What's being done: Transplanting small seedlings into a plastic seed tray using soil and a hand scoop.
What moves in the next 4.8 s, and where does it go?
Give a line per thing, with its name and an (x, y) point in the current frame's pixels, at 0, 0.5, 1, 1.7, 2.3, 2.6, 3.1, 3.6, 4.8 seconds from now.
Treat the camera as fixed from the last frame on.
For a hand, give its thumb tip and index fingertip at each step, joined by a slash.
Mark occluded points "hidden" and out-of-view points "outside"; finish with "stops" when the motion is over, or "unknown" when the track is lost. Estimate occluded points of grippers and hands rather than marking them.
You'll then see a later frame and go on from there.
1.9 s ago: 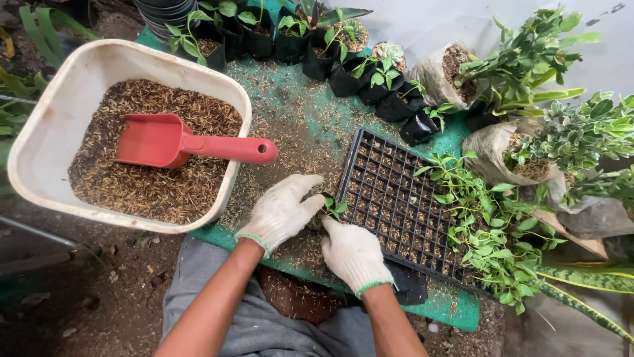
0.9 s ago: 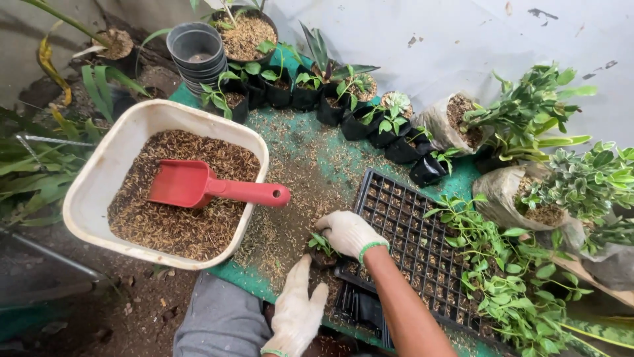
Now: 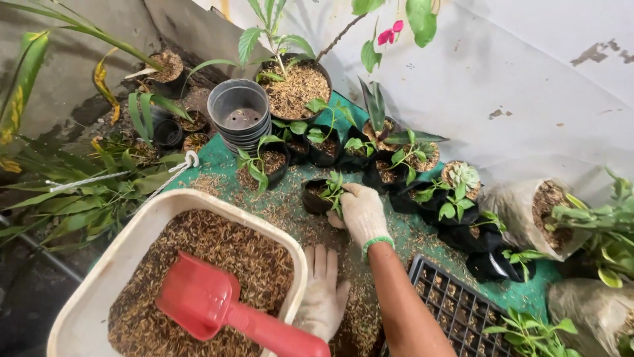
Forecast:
black nursery bag with leafy seedling: (321, 196) (308, 173) stops
left hand: (352, 282)/(332, 249) (350, 285)/(335, 252) (350, 280)/(334, 246) (410, 351)/(408, 313) (415, 356)/(409, 315) outside/(412, 324) outside outside outside
right hand: (343, 198)/(335, 188) (323, 163)/(317, 168) outside/(394, 340) outside outside outside outside/(428, 348) outside/(430, 349) outside

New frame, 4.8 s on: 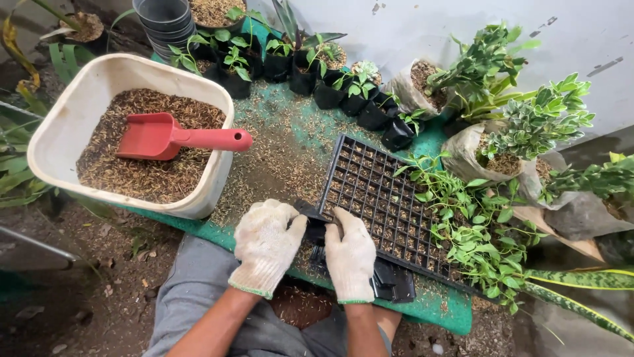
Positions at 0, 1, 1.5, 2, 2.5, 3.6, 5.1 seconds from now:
black plastic nursery bag: (313, 224) (321, 228) (317, 239) (85, 182) (87, 100) (188, 129) (136, 117)
red plastic hand scoop: (174, 138) (174, 138) (174, 138) (177, 134) (236, 146) (241, 192) (216, 119)
white plastic tub of soil mix: (134, 135) (134, 135) (134, 135) (134, 135) (134, 135) (208, 147) (119, 134)
left hand: (300, 217)/(295, 224) (317, 257)/(303, 207) (307, 239)/(311, 197) (55, 180)/(22, 144) (101, 118)/(64, 73) (178, 146)/(149, 88) (132, 134)/(97, 71)
right hand: (333, 224)/(337, 208) (320, 231)/(321, 221) (315, 244)/(319, 253) (191, 144)/(209, 139) (283, 161)/(264, 142) (246, 207)/(257, 208) (219, 145)/(232, 143)

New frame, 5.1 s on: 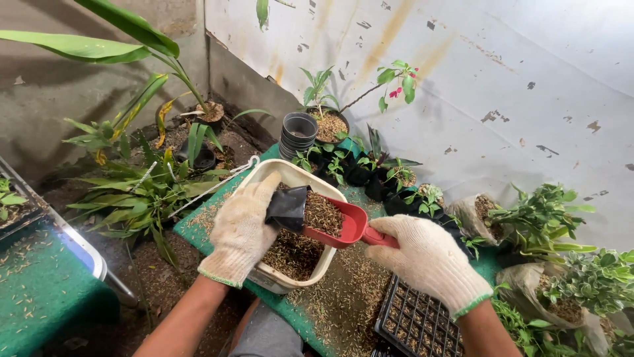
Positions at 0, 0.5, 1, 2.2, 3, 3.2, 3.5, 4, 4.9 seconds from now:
black plastic nursery bag: (287, 208) (298, 210) (288, 195) (409, 249) (368, 300) (370, 299) (371, 289) (372, 294) (370, 300)
red plastic hand scoop: (351, 225) (334, 202) (368, 199) (304, 226) stops
left hand: (277, 219)/(277, 175) (300, 226)/(300, 176) (301, 210)/(288, 166) (293, 216)/(297, 183) (361, 292)/(360, 274) (363, 297)/(359, 276) (365, 288)/(366, 269) (369, 294)/(360, 274) (414, 333)/(420, 317)
right hand: (367, 251)/(371, 250) (388, 207)/(385, 204) (400, 222)/(399, 217) (423, 242)/(421, 236) (381, 311)/(371, 310) (383, 313)/(379, 309) (375, 315)/(368, 309) (376, 319)/(377, 303) (414, 342)/(398, 345)

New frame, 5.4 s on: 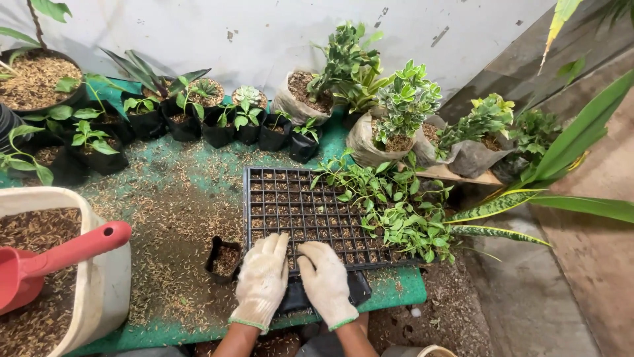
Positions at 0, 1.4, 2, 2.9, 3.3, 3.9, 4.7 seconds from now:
small green seedling: hidden (330, 198) (285, 221) (249, 217) (219, 229) (209, 238) (211, 242)
left hand: (285, 258)/(285, 232) (300, 254)/(288, 228) (296, 259)/(286, 233) (217, 259)/(195, 238) (204, 258)/(199, 243) (208, 260)/(203, 246) (200, 266)/(198, 245)
right hand: (303, 257)/(300, 246) (345, 209)/(344, 203) (342, 240)/(340, 223) (236, 255)/(241, 240) (224, 260)/(227, 242) (224, 259)/(226, 261) (250, 266)/(241, 257)

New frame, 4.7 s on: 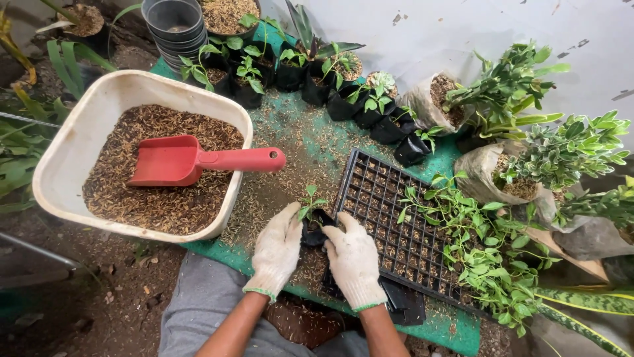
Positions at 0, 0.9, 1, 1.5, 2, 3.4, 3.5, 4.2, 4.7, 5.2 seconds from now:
black plastic nursery bag: (315, 228) (323, 218) (322, 217) (304, 224) (304, 224) (304, 224) (304, 224) (309, 219) (308, 221) (288, 231)
small green seedling: (311, 204) (316, 200) (315, 201) (288, 208) stops
red plastic hand scoop: (197, 161) (197, 161) (197, 161) (197, 161) (217, 149) (341, 188) (362, 195) (376, 237) (369, 233) (381, 205)
white plastic tub of soil mix: (145, 157) (145, 157) (145, 157) (145, 157) (183, 165) (179, 162) (165, 160) (151, 159) stops
left hand: (296, 221)/(297, 202) (308, 214)/(303, 193) (305, 217)/(301, 196) (203, 210)/(183, 190) (81, 147)/(80, 105) (79, 149)/(73, 114) (60, 154)/(49, 121) (300, 250)/(308, 252) (310, 253)/(313, 253) (299, 264)/(307, 241)
right hand: (331, 241)/(327, 229) (339, 232)/(335, 225) (337, 234)/(333, 227) (303, 186)/(308, 163) (250, 166)/(255, 143) (350, 225)/(350, 204) (372, 235)/(373, 215) (392, 264)/(393, 247) (392, 259)/(402, 254) (401, 238)/(409, 221)

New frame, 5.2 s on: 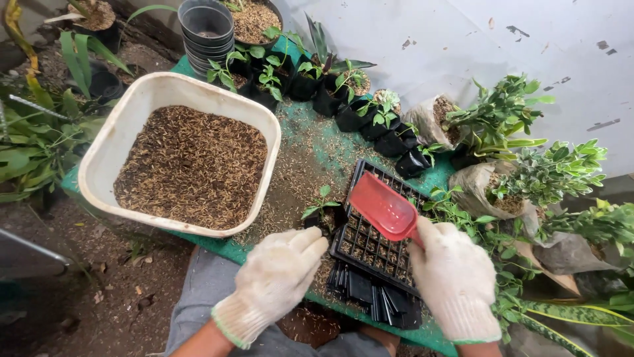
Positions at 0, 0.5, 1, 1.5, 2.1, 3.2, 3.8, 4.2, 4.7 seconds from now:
small green seedling: (321, 203) (321, 203) (321, 203) (321, 203) (321, 203) (321, 203) (321, 203) (339, 202) (338, 195)
red plastic hand scoop: (390, 211) (276, 164) (286, 209) (296, 204) (392, 230) (357, 186) (227, 172) stops
white plastic tub of soil mix: (181, 156) (204, 160) (248, 181) (244, 178) (183, 154) stops
left hand: (318, 262)/(325, 241) (117, 166)/(109, 117) (195, 192)/(202, 149) (194, 189)/(196, 148) (126, 164)/(68, 124) (321, 261)/(326, 257) (315, 234)/(310, 209) (316, 231)/(319, 212) (329, 224)/(316, 215)
right hand: (411, 241)/(418, 227) (308, 188)/(312, 167) (312, 233)/(313, 218) (309, 235)/(303, 225) (407, 261)/(406, 244) (386, 226)/(382, 192) (369, 241)/(349, 215) (347, 241)/(333, 217) (348, 236)/(331, 212)

